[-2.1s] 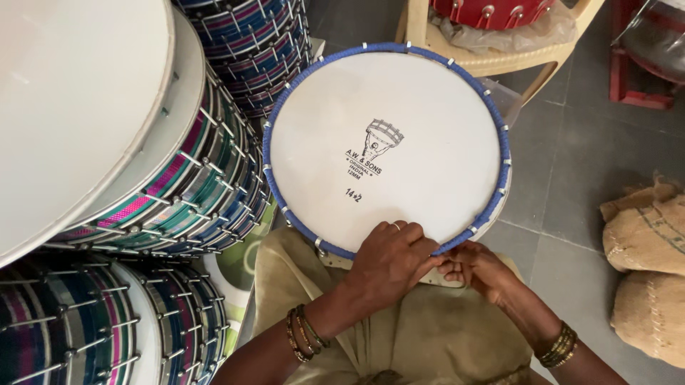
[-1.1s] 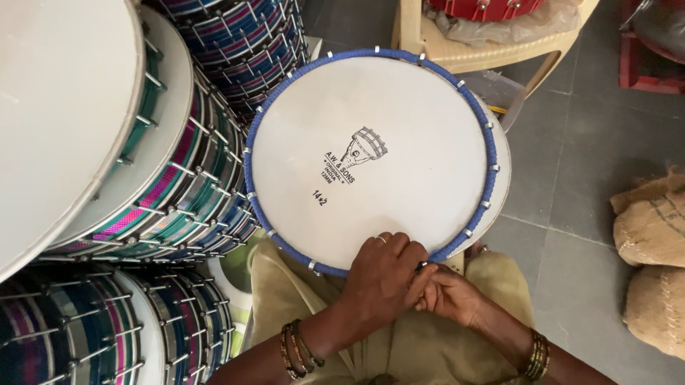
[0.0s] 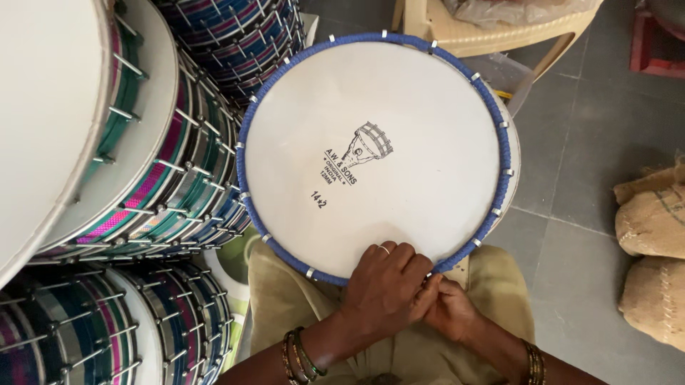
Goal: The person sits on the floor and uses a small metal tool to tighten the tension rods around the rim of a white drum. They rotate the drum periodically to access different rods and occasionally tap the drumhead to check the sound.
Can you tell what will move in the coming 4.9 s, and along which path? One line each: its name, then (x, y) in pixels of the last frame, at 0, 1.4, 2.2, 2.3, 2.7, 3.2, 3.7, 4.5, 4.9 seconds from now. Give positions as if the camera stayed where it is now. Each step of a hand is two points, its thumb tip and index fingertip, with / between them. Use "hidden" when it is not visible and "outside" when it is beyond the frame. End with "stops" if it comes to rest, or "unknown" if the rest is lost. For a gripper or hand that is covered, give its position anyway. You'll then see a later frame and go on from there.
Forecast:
white drum with blue rim: (374, 159) (372, 159) (354, 160) (354, 160) (376, 163) (385, 166) (388, 155) (391, 150) (392, 151)
left hand: (435, 283)/(422, 273) (428, 284)/(423, 269) (408, 294)/(398, 275) (410, 284)/(398, 271) (380, 301)/(373, 288) (375, 301)/(371, 283) (382, 297)/(378, 275) stops
right hand: (431, 275)/(420, 280) (424, 274)/(423, 288) (419, 265)/(403, 276) (414, 267)/(399, 282) (393, 285)/(382, 292) (393, 283)/(379, 277) (386, 284)/(375, 276) (394, 276)/(382, 271) (394, 279)/(383, 274)

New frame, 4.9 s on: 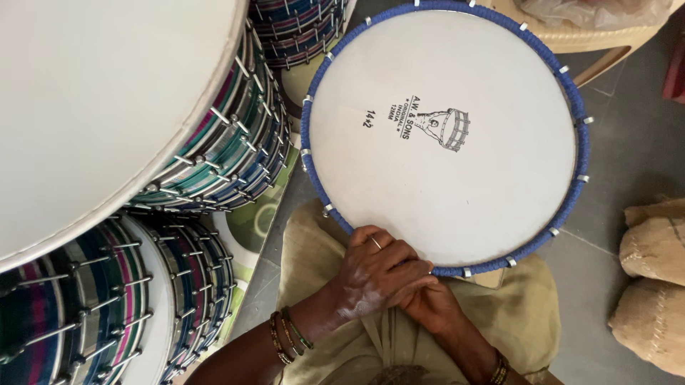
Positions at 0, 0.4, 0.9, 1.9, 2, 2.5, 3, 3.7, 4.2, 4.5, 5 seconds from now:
left hand: (431, 283)/(427, 265) (428, 285)/(428, 268) (428, 285)/(425, 269) (432, 283)/(424, 269) (431, 281)/(424, 269) (431, 281)/(423, 266) (466, 290)/(459, 280) (455, 283)/(453, 277) (454, 282)/(461, 276) (455, 285)/(474, 276) (456, 286)/(468, 280)
right hand: (416, 270)/(404, 263) (417, 270)/(404, 264) (424, 267)/(415, 259) (417, 270)/(405, 265) (416, 266)/(405, 261) (420, 270)/(408, 270) (446, 278)/(434, 271) (447, 291)/(433, 282) (443, 280)/(430, 269) (456, 271)/(437, 274) (452, 269)/(433, 269)

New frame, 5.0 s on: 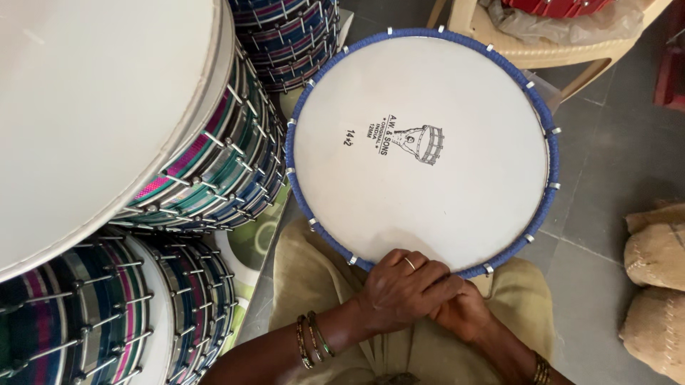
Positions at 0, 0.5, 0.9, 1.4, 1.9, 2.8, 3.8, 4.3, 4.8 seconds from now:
white drum with blue rim: (422, 154) (424, 156) (423, 156) (421, 157) (421, 157) (403, 163) (404, 163) (403, 158) (415, 163)
left hand: (443, 290)/(453, 283) (442, 289)/(456, 282) (443, 290)/(456, 282) (443, 290)/(453, 281) (443, 289)/(454, 281) (496, 276)/(483, 266) (497, 276)/(489, 257) (487, 273)/(499, 244) (413, 295)/(424, 277)
right hand: (448, 276)/(430, 278) (443, 278)/(427, 280) (443, 279)/(428, 279) (444, 281)/(429, 279) (442, 277)/(427, 275) (461, 268)/(459, 264) (456, 270)/(447, 264) (466, 261)/(457, 256) (448, 282)/(435, 285)

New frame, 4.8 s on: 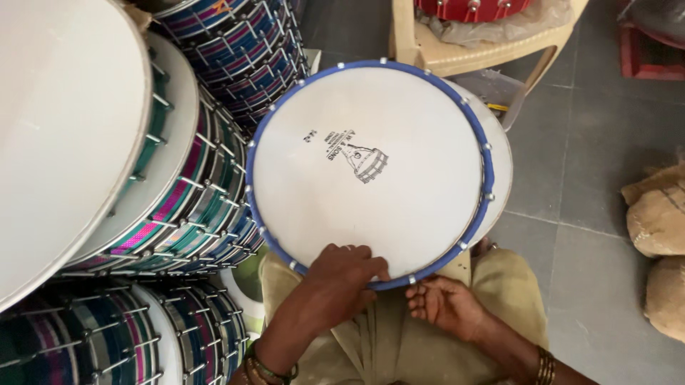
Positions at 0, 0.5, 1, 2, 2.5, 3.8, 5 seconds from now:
left hand: (378, 297)/(385, 278) (404, 294)/(397, 280) (410, 294)/(394, 286) (414, 289)/(395, 283) (412, 291)/(396, 284) (420, 293)/(417, 277) (417, 285)/(405, 280)
right hand: (428, 280)/(417, 286) (411, 282)/(396, 292) (427, 290)/(414, 287) (419, 290)/(410, 292) (421, 293)/(411, 291) (423, 273)/(407, 279) (416, 286)/(409, 289)

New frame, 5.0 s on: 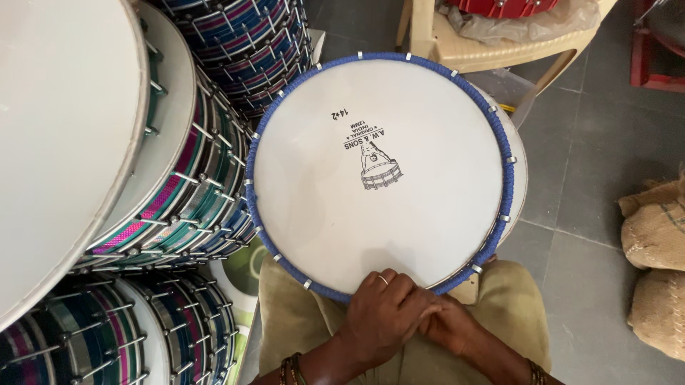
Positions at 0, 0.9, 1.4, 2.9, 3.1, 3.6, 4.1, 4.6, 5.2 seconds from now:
left hand: (436, 307)/(423, 300) (423, 307)/(426, 299) (399, 292)/(377, 293) (407, 313)/(400, 299) stops
right hand: (424, 295)/(416, 298) (420, 294)/(412, 290) (440, 280)/(429, 288) (416, 305)/(402, 303) (412, 301)/(404, 301) (417, 302)/(399, 302) (417, 298)/(404, 297) (414, 299)/(401, 300) (414, 301)/(401, 302)

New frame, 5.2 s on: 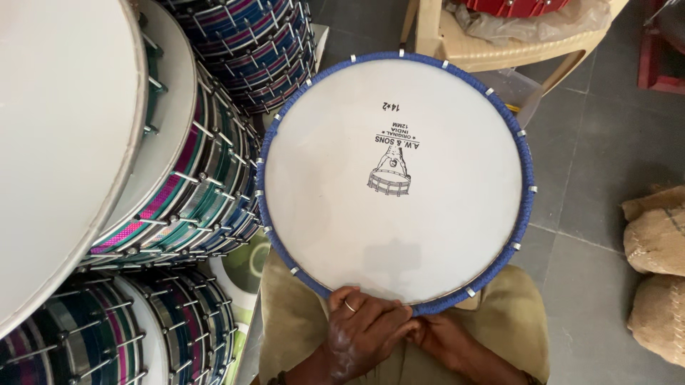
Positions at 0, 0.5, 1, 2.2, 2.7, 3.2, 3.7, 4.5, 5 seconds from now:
left hand: (413, 323)/(405, 311) (410, 321)/(404, 310) (411, 325)/(406, 312) (411, 325)/(402, 316) (410, 320)/(402, 309) (426, 240)/(404, 175) (413, 227)/(404, 180) (406, 333)/(411, 283) (410, 326)/(408, 299)

